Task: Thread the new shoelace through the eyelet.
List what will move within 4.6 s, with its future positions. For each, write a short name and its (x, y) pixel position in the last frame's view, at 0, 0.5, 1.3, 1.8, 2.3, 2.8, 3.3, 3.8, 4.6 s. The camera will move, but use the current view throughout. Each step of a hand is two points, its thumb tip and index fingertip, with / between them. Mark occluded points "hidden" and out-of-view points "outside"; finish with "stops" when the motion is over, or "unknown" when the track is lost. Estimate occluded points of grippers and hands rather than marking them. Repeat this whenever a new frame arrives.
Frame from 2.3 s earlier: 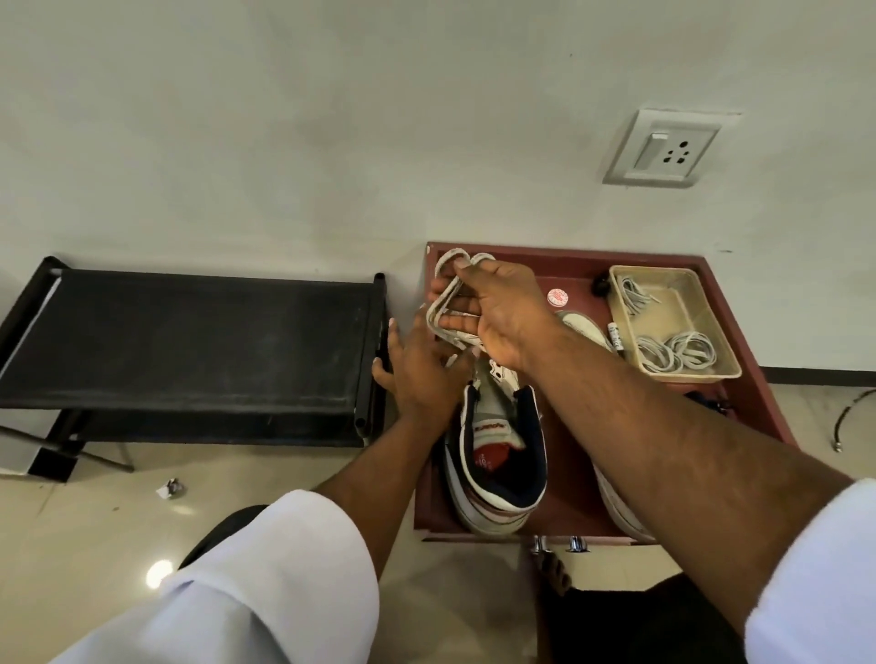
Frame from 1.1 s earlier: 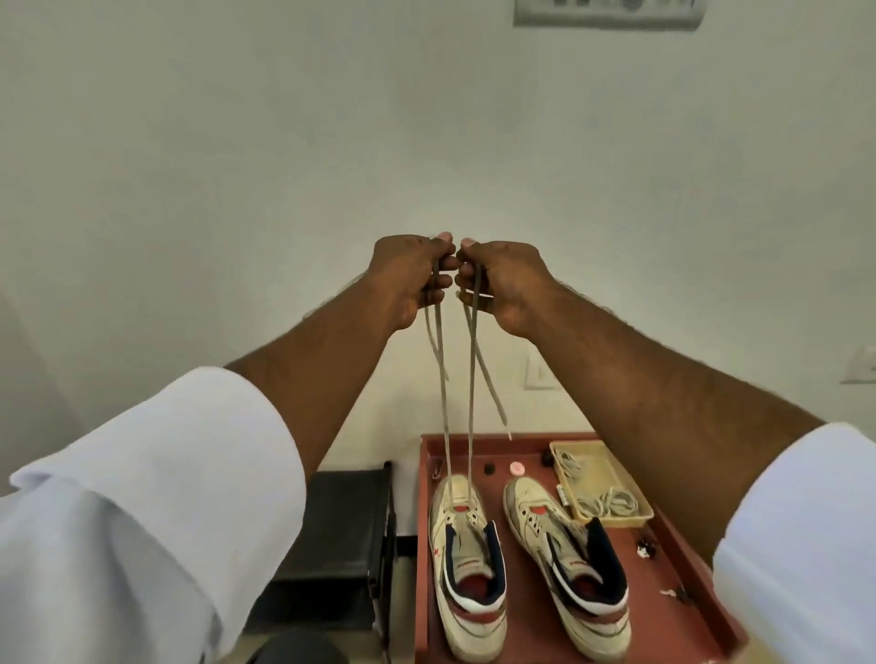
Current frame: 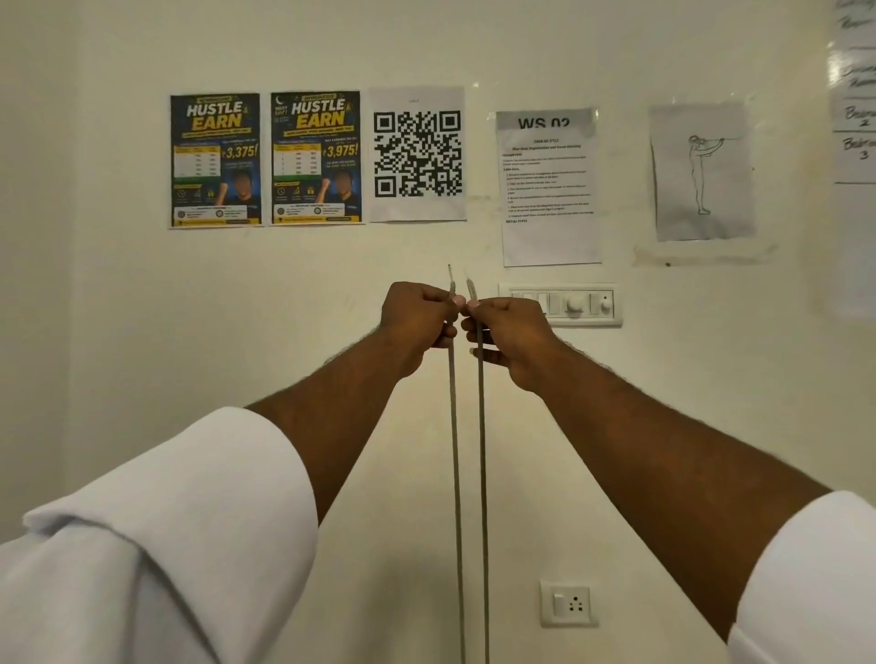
long off-white shoelace: (469, 438) (487, 476) outside outside outside outside outside outside outside
left hand: (457, 301)/(456, 304) (491, 309)/(483, 312) outside outside outside outside outside outside outside
right hand: (469, 304)/(461, 310) (493, 321)/(490, 323) outside outside outside outside outside outside outside

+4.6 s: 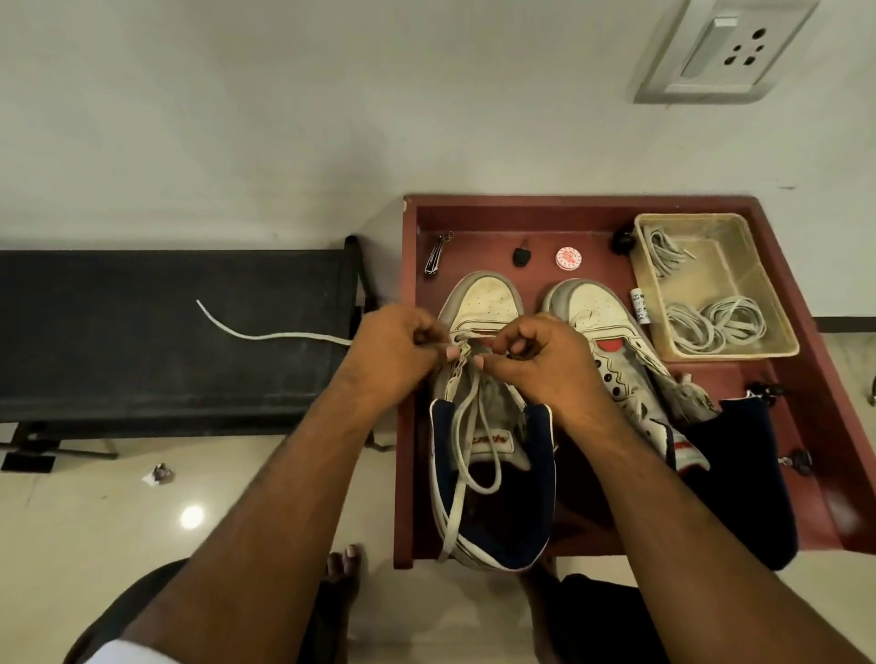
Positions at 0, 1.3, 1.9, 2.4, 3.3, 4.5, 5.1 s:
long off-white shoelace: (463, 390) (447, 345) (464, 348) (453, 355) (471, 301) (416, 353) (342, 329)
left hand: (455, 348)/(458, 340) (453, 347)/(453, 342) (452, 348)/(463, 343) (441, 352)/(456, 349) (423, 292)/(432, 300) (372, 309)/(364, 296) (488, 347)/(494, 302)
right hand: (476, 361)/(493, 351) (500, 351)/(497, 338) (502, 349)/(507, 337) (470, 408)/(482, 411) (568, 310)/(564, 325) (542, 326)/(545, 329) (493, 333)/(497, 335)

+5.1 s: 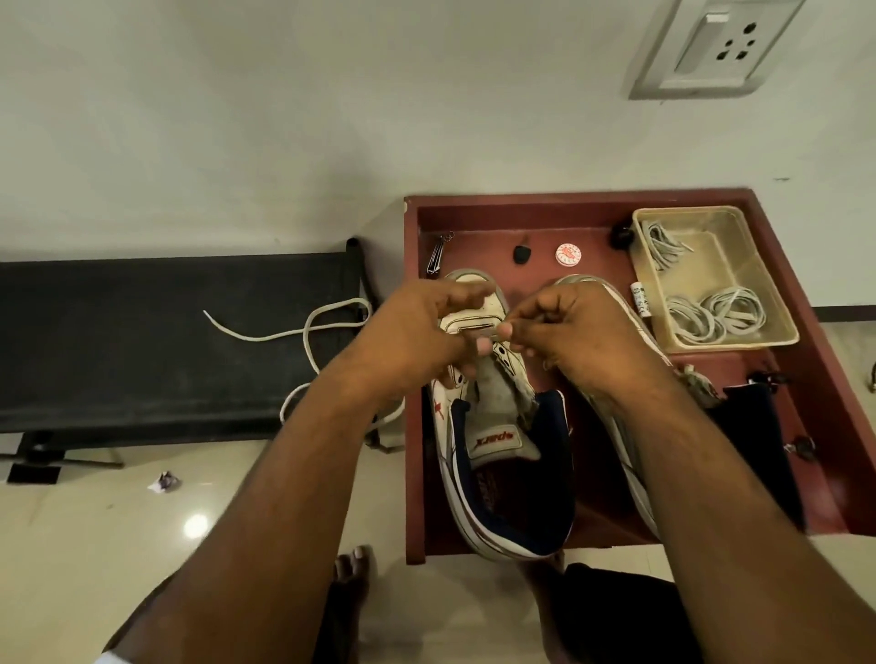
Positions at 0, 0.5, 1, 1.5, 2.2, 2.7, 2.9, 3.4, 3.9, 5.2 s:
long off-white shoelace: (349, 329) (338, 358) (347, 365) (350, 367) (351, 368) (356, 364) (367, 365) (352, 340) (502, 348) (504, 342)
left hand: (494, 342)/(498, 298) (474, 338)/(474, 342) (481, 349)/(483, 354) (484, 346)/(484, 351) (483, 350)/(484, 354) (498, 357)/(501, 354) (497, 358)/(498, 352) (506, 356)/(521, 342) (493, 367)/(503, 360) (493, 367)/(505, 360)
right hand: (498, 329)/(502, 331) (498, 353)/(503, 335) (520, 352)/(507, 338) (526, 353)/(511, 340) (533, 349)/(516, 344) (521, 342)/(517, 343) (597, 272)/(602, 266) (522, 325)/(517, 335) (520, 359)/(519, 356) (507, 351)/(502, 332)

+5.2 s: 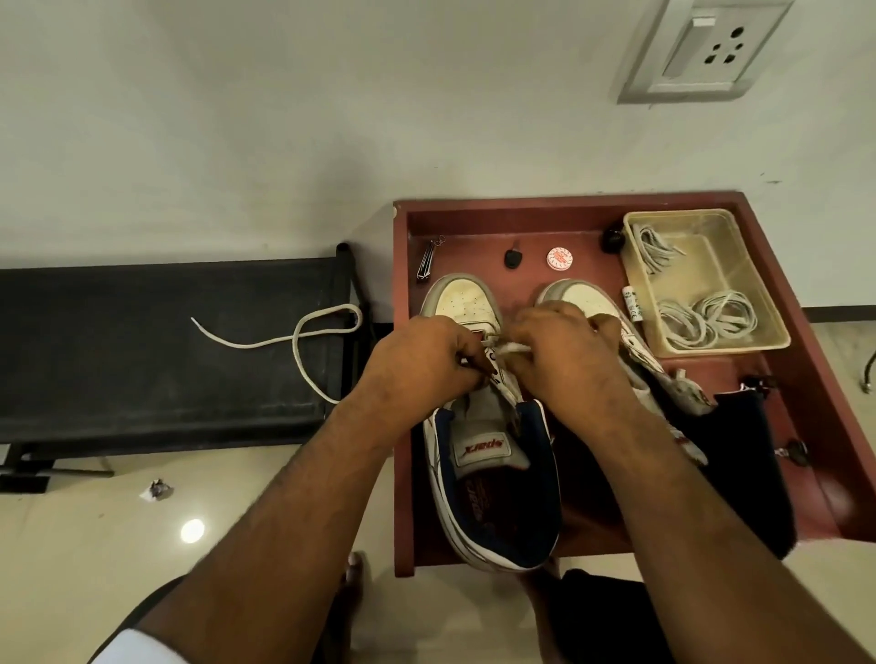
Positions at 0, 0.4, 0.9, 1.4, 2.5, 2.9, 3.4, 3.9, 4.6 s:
long off-white shoelace: (493, 349) (501, 350) (497, 350) (474, 351) (491, 320) (482, 327) (476, 320) (473, 338) (460, 345)
left hand: (482, 374)/(494, 367) (482, 373)/(493, 365) (475, 347)/(478, 344) (456, 362)/(448, 359) (456, 290)/(463, 323) (464, 306)/(466, 322) (440, 323)/(439, 335) (462, 341)/(436, 358) (433, 369)/(435, 375)
right hand: (496, 358)/(492, 339) (564, 319)/(566, 260) (539, 345)/(534, 331) (525, 355)/(497, 348) (618, 266)/(645, 226) (523, 302)/(519, 293) (553, 320)/(552, 315) (497, 339)/(490, 331) (477, 353)/(466, 353)

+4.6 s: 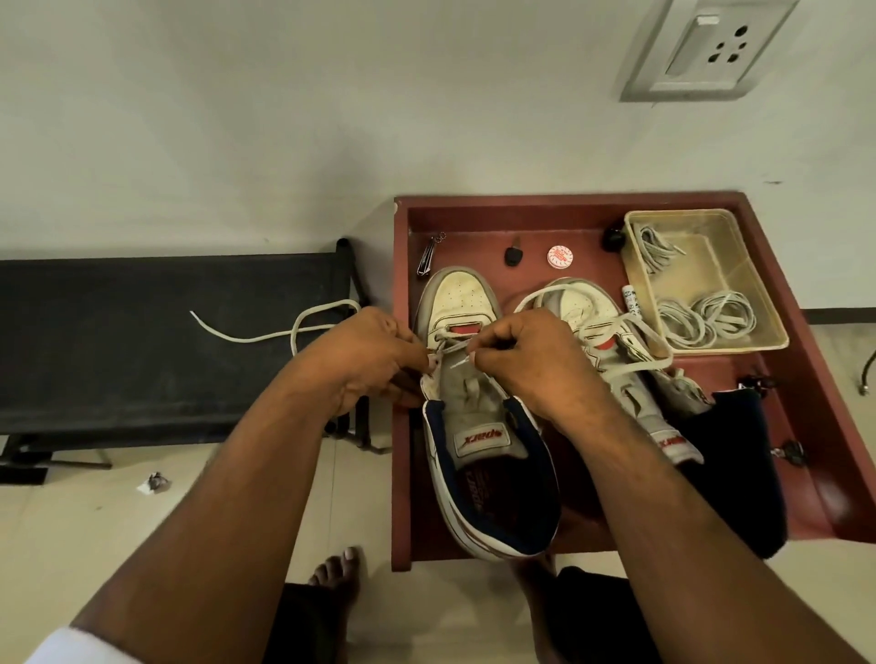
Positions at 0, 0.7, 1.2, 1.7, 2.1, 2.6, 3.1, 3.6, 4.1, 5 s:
long off-white shoelace: (458, 342) (456, 348) (455, 349) (449, 352) (449, 355) (442, 351) (414, 364) (455, 353) (463, 354) (468, 348)
left hand: (432, 366)/(434, 372) (432, 366)/(432, 367) (431, 365)/(432, 366) (434, 360)/(434, 361) (422, 351)/(424, 354) (436, 359)/(439, 341) (310, 449)/(302, 443) (442, 353)/(444, 356) (438, 369)/(451, 356) (442, 361)/(450, 368)
right hand: (476, 350)/(464, 350) (467, 346)/(455, 354) (465, 344)/(455, 348) (457, 354)/(447, 350) (459, 366)/(449, 357) (456, 362)/(449, 354) (472, 362)/(459, 340) (481, 358)/(504, 359) (485, 354)/(497, 361) (497, 339)/(502, 342)

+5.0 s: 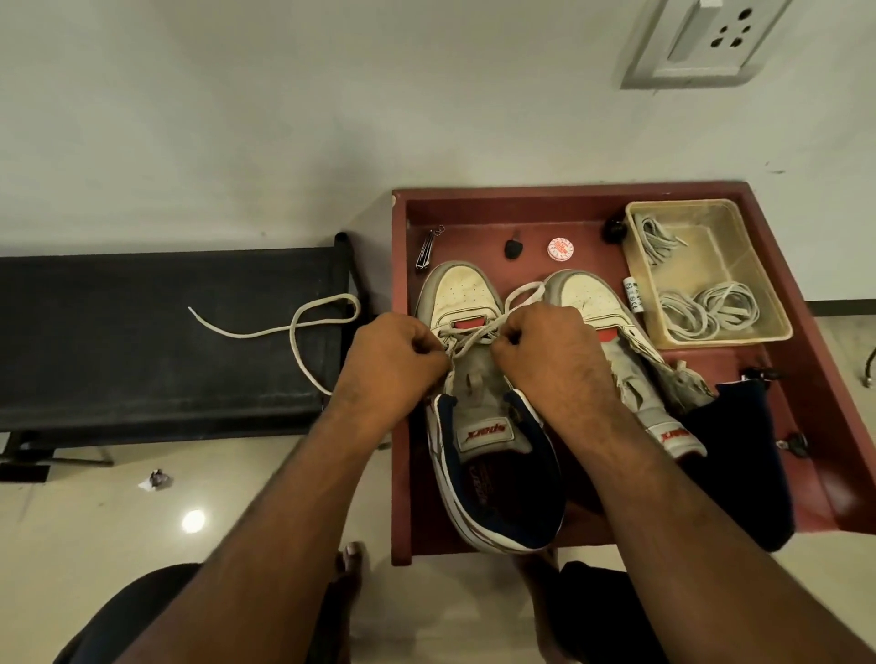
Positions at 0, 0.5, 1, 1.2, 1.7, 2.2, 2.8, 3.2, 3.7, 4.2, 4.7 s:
long off-white shoelace: (468, 340) (461, 337) (422, 355) (456, 335) (456, 338) (459, 347) (424, 351) (406, 276) (445, 280) (449, 280) (477, 337)
left hand: (443, 353)/(451, 360) (425, 355)/(434, 338) (344, 404)/(356, 419) (422, 353)/(440, 339) (432, 344)/(440, 356) (409, 373)/(455, 362) (410, 321)/(399, 321) (517, 322)/(541, 260) (301, 266)/(308, 249) (318, 269)/(328, 263) (465, 335)/(470, 289)
right hand: (497, 330)/(503, 334) (505, 328)/(501, 332) (515, 327)/(507, 334) (514, 325)/(505, 330) (498, 328)/(501, 333) (491, 358)/(491, 353) (490, 353)/(508, 363) (469, 301)/(493, 213) (610, 295)/(593, 302) (595, 291)/(589, 300) (498, 322)/(529, 344)

